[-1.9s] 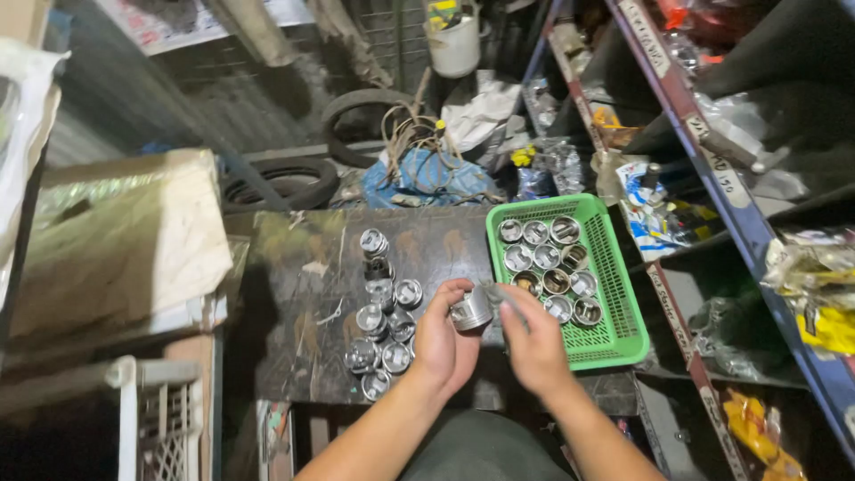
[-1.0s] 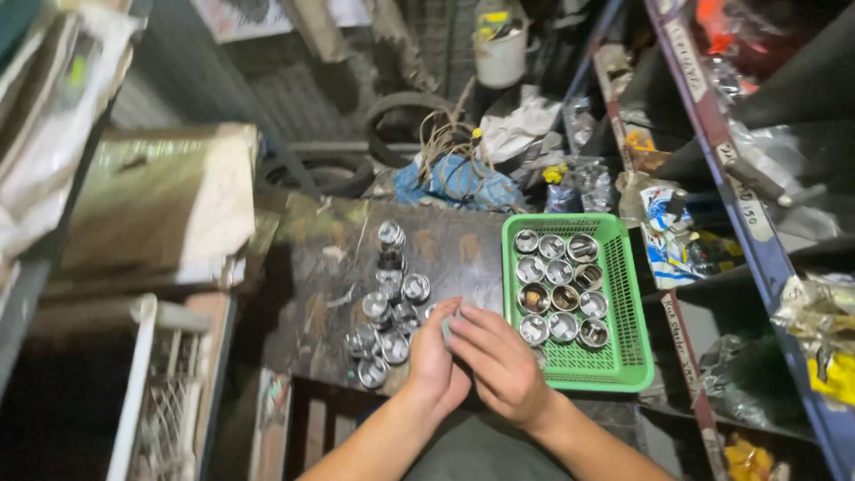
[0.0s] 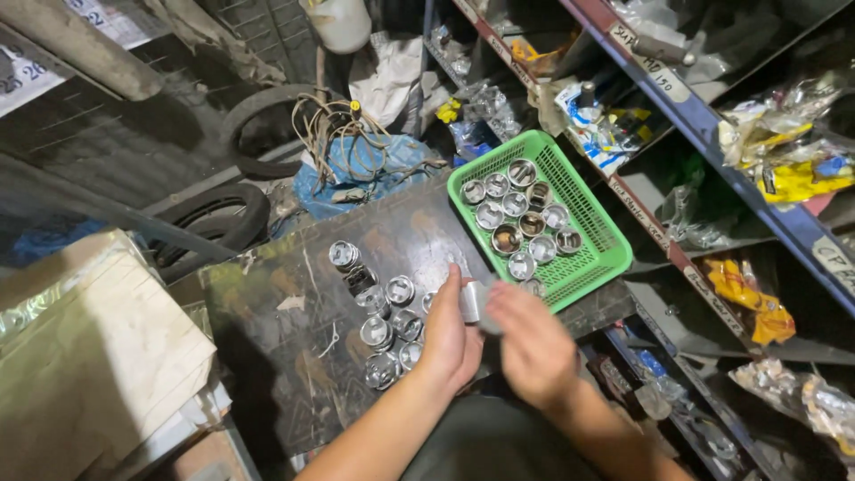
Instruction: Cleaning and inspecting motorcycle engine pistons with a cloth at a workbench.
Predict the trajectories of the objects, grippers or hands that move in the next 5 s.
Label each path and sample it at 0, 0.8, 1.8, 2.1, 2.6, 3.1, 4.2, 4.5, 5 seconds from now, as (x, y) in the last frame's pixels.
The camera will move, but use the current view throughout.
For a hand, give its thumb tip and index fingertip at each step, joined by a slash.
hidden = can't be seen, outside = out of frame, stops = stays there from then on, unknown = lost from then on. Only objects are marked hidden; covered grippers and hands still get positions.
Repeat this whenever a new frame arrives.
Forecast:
silver engine piston: (472, 302) (517, 320) (449, 305) (464, 308) (477, 299) (504, 326) (454, 303) (451, 302) (475, 314)
small gray cloth: (488, 311) (545, 307) (481, 294) (478, 307) (509, 287) (542, 265) (491, 283) (457, 298) (481, 314)
left hand: (446, 271)/(470, 283) (484, 312)/(498, 301) (415, 276)/(447, 283) (449, 279)/(471, 287) (460, 280)/(475, 280) (465, 313)/(497, 299) (418, 286)/(452, 279) (433, 282)/(458, 282) (462, 292)/(479, 284)
right hand: (507, 325)/(486, 305) (551, 310)/(536, 299) (505, 314)/(480, 293) (492, 337)/(474, 309) (533, 313)/(512, 285) (564, 276)/(543, 266) (509, 299)/(491, 282) (470, 326)/(451, 308) (502, 346)/(482, 326)

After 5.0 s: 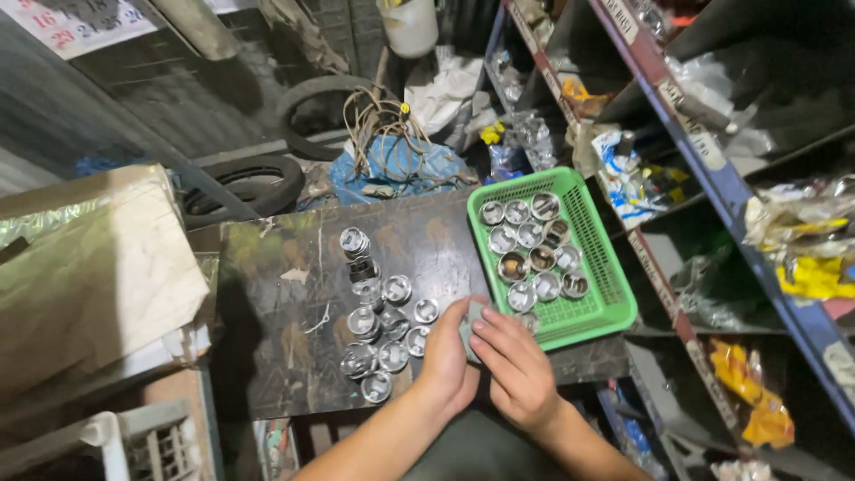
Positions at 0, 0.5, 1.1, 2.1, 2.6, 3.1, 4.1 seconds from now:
silver engine piston: (469, 329) (489, 346) (472, 326) (479, 321) (465, 354) (456, 330) (454, 335)
small gray cloth: (473, 329) (511, 349) (486, 327) (491, 338) (491, 362) (474, 342) (466, 347)
left hand: (462, 305)/(481, 302) (472, 328)/(488, 324) (462, 312)/(475, 303) (465, 305)/(478, 300) (447, 344)/(451, 330) (441, 317)/(452, 308) (442, 320)/(459, 315)
right hand: (487, 365)/(471, 340) (534, 366)/(515, 347) (503, 347)/(485, 326) (496, 367)/(480, 325) (504, 383)/(485, 351) (477, 361)/(462, 331) (465, 361)/(451, 334)

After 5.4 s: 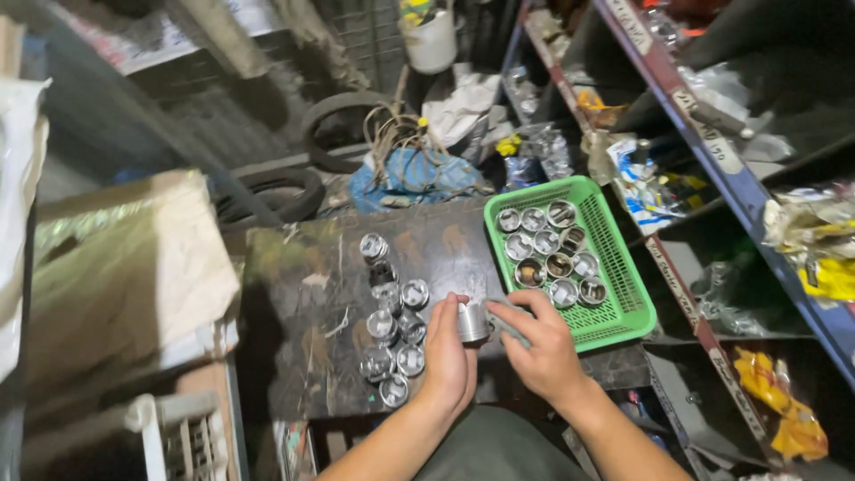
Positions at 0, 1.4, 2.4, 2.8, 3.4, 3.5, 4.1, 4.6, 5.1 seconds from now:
silver engine piston: (472, 321) (505, 345) (443, 314) (448, 310) (496, 329) (502, 335) (489, 353) (430, 307) (446, 283)
small gray cloth: (505, 321) (545, 379) (478, 339) (466, 344) (543, 353) (544, 358) (527, 383) (486, 330) (481, 322)
left hand: (447, 302)/(465, 301) (518, 341)/(507, 317) (431, 300)/(441, 296) (438, 293)/(449, 290) (467, 308)/(492, 301) (475, 316)/(496, 305) (457, 338)/(483, 328) (416, 295)/(436, 286) (433, 251)/(455, 263)
right hand: (506, 335)/(491, 305) (552, 395)/(529, 373) (478, 345)/(464, 320) (466, 354)/(456, 326) (542, 359)/(532, 333) (546, 368)/(533, 340) (527, 381)/(505, 358) (487, 344)/(470, 315) (478, 335)/(472, 304)

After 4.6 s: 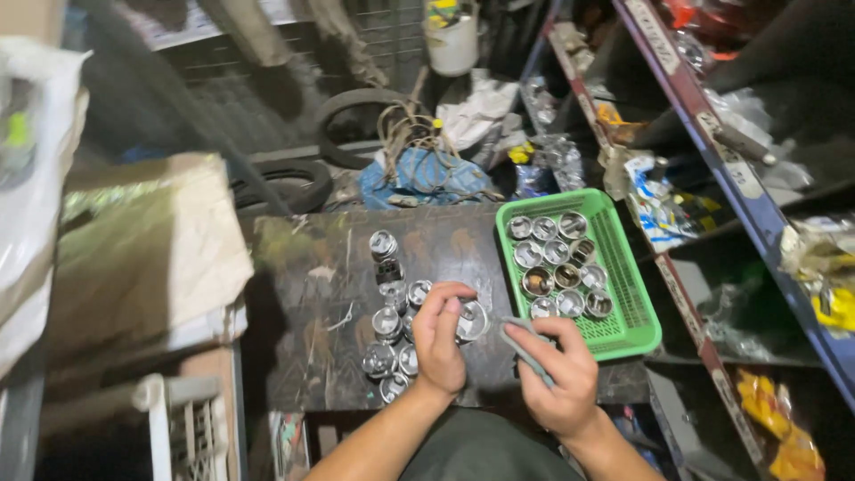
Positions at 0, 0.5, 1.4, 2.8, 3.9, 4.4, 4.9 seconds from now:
silver engine piston: (469, 319) (479, 296) (497, 350) (469, 289) (485, 350) (465, 319) (466, 315)
small gray cloth: (524, 346) (517, 338) (543, 333) (543, 387) (531, 355) (495, 312) (496, 317)
left hand: (456, 307)/(475, 299) (468, 263)/(489, 276) (467, 329)/(501, 333) (444, 253)/(482, 269) (448, 338)/(478, 331) (436, 283)/(465, 297) (465, 288)/(469, 291)
right hand: (523, 360)/(509, 330) (513, 350)/(510, 319) (547, 349)/(529, 323) (546, 388)/(545, 373) (543, 367)/(523, 345) (492, 327)/(485, 294) (490, 330)/(483, 297)

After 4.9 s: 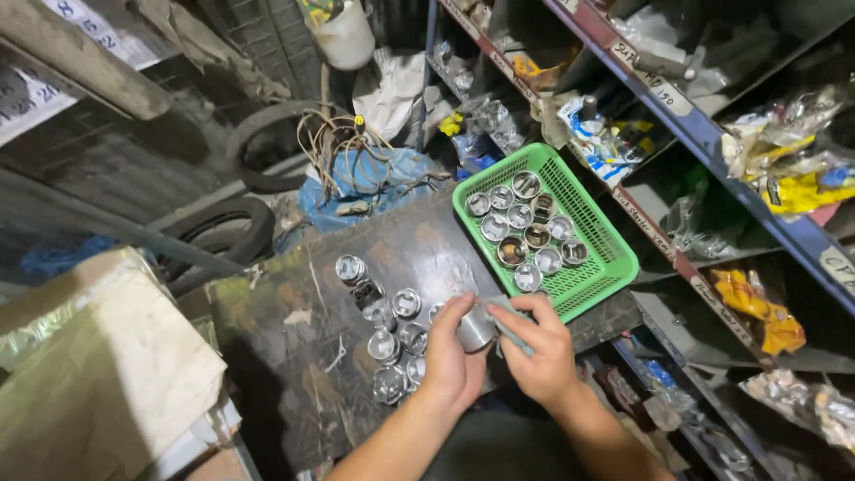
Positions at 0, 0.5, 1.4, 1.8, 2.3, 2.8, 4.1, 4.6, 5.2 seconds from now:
silver engine piston: (474, 327) (484, 322) (511, 343) (478, 319) (485, 320) (499, 317) (453, 314) (447, 312) (481, 315)
small gray cloth: (506, 322) (519, 316) (550, 350) (517, 308) (522, 317) (526, 338) (486, 314) (476, 324) (496, 318)
left hand: (465, 301)/(470, 302) (451, 297)/(478, 297) (480, 321)/(496, 324) (451, 295)/(470, 297) (477, 299)/(482, 295) (477, 305)/(499, 300) (435, 300)/(453, 295) (431, 292)/(448, 292) (464, 300)/(478, 290)
right hand: (504, 336)/(489, 308) (519, 330)/(500, 309) (554, 364)/(532, 350) (518, 320)/(501, 292) (522, 333)/(510, 303) (525, 352)/(514, 331) (492, 329)/(465, 307) (475, 340)/(457, 311) (524, 347)/(493, 306)

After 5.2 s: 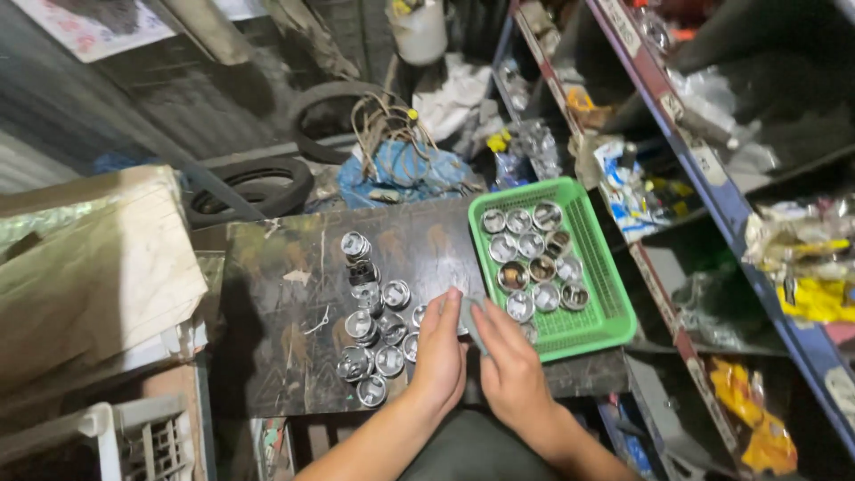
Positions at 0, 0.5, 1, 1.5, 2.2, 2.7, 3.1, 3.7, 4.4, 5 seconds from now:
silver engine piston: (462, 317) (471, 340) (447, 341) (430, 300) (452, 320) (470, 333) (478, 361) (449, 338) (441, 311) hidden
small gray cloth: (473, 322) (492, 364) (460, 368) (431, 327) (465, 336) (497, 339) (498, 379) (460, 358) (450, 313) (445, 319)
left hand: (448, 296)/(467, 294) (447, 334)/(468, 327) (427, 338)/(448, 333) (415, 289)/(435, 295) (445, 298)/(463, 299) (451, 313)/(468, 312) (465, 345)/(480, 340) (432, 328)/(452, 325) (428, 288)/(450, 294) (417, 282)/(453, 290)
right hand: (493, 358)/(473, 309) (504, 389)/(478, 367) (476, 396)/(453, 366) (443, 368)/(429, 324) (460, 362)/(462, 322) (499, 361)/(488, 319) (515, 408)/(491, 369) (484, 391)/(462, 347) (456, 347)/(452, 298) (458, 350)/(445, 305)

